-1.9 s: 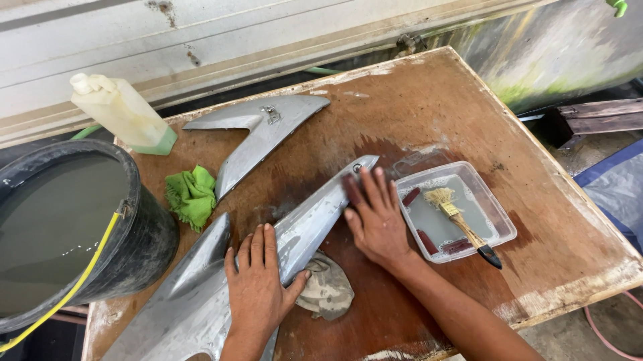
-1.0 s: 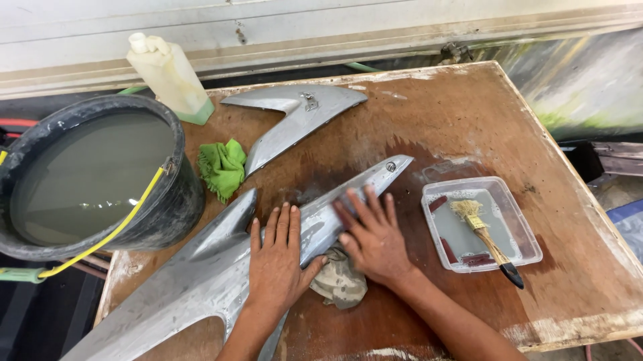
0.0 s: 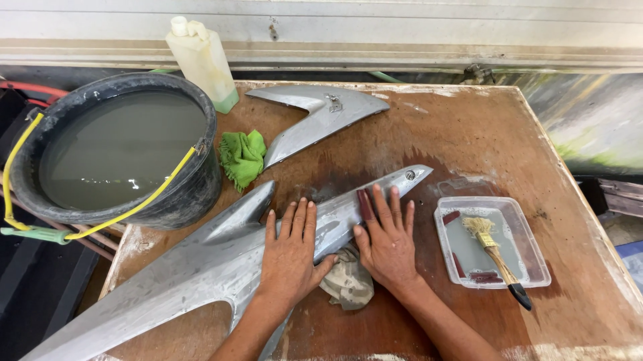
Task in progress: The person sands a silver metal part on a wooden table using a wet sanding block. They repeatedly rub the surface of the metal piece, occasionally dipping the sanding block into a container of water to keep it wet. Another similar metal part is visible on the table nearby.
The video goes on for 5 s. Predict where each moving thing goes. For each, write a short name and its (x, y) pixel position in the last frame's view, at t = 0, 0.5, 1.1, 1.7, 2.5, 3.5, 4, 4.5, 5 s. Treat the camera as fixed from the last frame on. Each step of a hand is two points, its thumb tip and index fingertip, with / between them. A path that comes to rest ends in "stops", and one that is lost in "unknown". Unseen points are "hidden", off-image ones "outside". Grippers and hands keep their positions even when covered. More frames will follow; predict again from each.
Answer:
dark red sanding block: (366, 206) (337, 224) (364, 199) (339, 234) (354, 221) (396, 195) (349, 228) (360, 213) (341, 228)
right hand: (355, 228)/(365, 195) (334, 246)/(336, 222) (355, 222)/(362, 189) (339, 258)/(330, 223) (349, 245)/(348, 211) (378, 218)/(396, 184) (346, 256)/(344, 219) (352, 238)/(357, 201) (335, 254)/(337, 216)

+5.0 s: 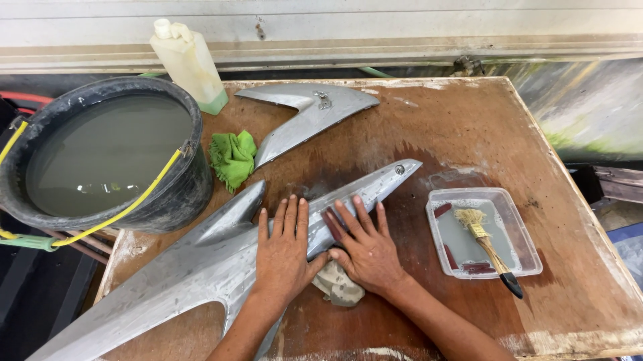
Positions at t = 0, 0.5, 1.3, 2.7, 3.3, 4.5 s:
dark red sanding block: (334, 226) (348, 206) (375, 189) (392, 186) (366, 202) (365, 200)
right hand: (329, 251)/(330, 213) (344, 231)/(346, 196) (372, 210)/(378, 177) (380, 205)/(394, 174) (360, 222)/(363, 190) (361, 220)/(363, 189)

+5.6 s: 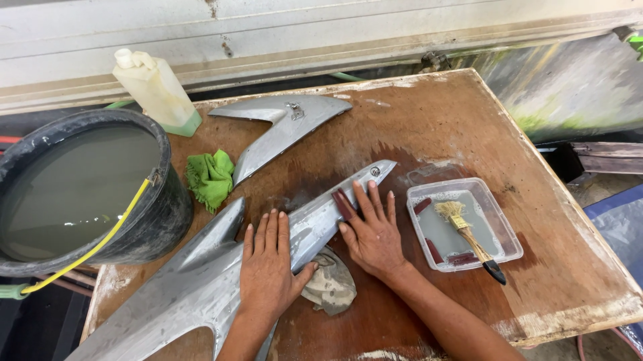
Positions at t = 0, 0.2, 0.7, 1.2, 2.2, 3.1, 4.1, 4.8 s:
dark red sanding block: (344, 206) (339, 211) (336, 215) (321, 229) (308, 243) (360, 192) (383, 175) (389, 173)
right hand: (341, 225)/(339, 195) (336, 232)/(334, 200) (332, 237)/(331, 204) (323, 253)/(316, 217) (312, 266)/(301, 236) (355, 211)/(360, 179) (367, 197)/(384, 167) (371, 193)/(389, 164)

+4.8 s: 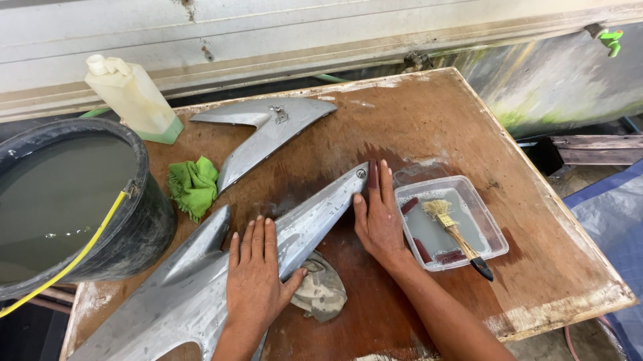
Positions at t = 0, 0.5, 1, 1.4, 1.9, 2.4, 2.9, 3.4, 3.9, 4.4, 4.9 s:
dark red sanding block: (374, 175) (371, 173) (373, 173) (369, 176) (375, 177) (380, 174) (361, 195) (356, 199) (360, 192) (342, 205) (339, 206)
right hand: (357, 196)/(374, 166) (358, 195)/(372, 165) (359, 193)/(372, 163) (358, 197)/(369, 168) (356, 199)/(376, 170) (361, 193)/(381, 166) (347, 216)/(362, 181) (342, 222)/(356, 186) (345, 216)/(361, 182) (335, 231)/(340, 195) (336, 227)/(338, 194)

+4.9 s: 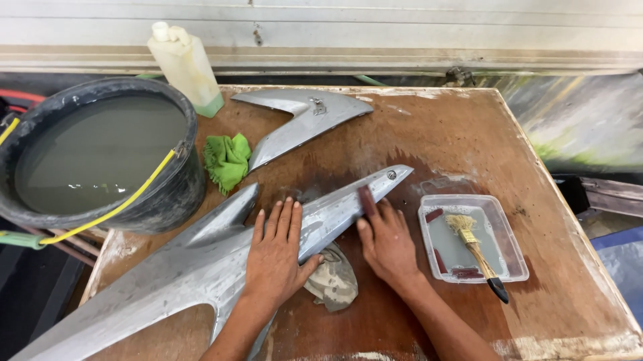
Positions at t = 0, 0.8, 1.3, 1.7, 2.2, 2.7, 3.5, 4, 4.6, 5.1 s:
dark red sanding block: (367, 202) (355, 207) (334, 223) (372, 199) (332, 219) (344, 210) (347, 204) (368, 188) (371, 187) (356, 193)
right hand: (361, 222)/(367, 190) (349, 230)/(354, 203) (329, 246)/(331, 212) (366, 218)/(370, 197) (329, 242)/(328, 209) (337, 232)/(344, 197) (336, 227)/(347, 192) (359, 210)/(367, 180) (363, 208)/(370, 178) (348, 211)/(354, 189)

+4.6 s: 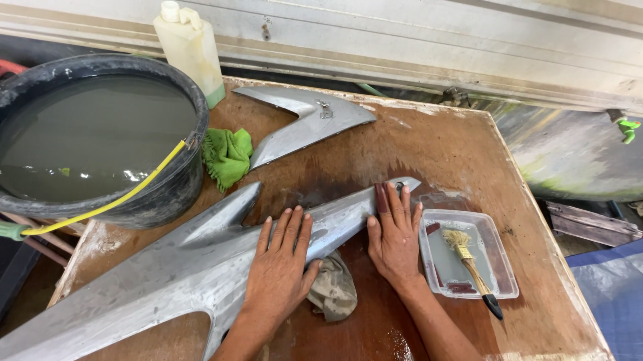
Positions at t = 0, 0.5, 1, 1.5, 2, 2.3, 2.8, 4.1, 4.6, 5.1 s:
dark red sanding block: (382, 199) (367, 203) (363, 204) (376, 196) (370, 198) (370, 198) (340, 214) (295, 231) (300, 223) (261, 241)
left hand: (319, 263)/(305, 216) (319, 263)/(305, 218) (318, 264)/(304, 218) (320, 264)/(305, 218) (318, 264)/(304, 218) (319, 264)/(304, 218) (315, 256)/(301, 218) (252, 257)/(244, 240) (239, 263)/(233, 232) (231, 264)/(216, 227)
right hand: (371, 219)/(381, 190) (358, 220)/(364, 199) (354, 221)/(361, 198) (367, 211)/(372, 193) (360, 217)/(368, 192) (359, 216)/(367, 197) (330, 235)/(339, 204) (292, 256)/(295, 229) (293, 248)/(299, 231) (257, 266)/(260, 234)

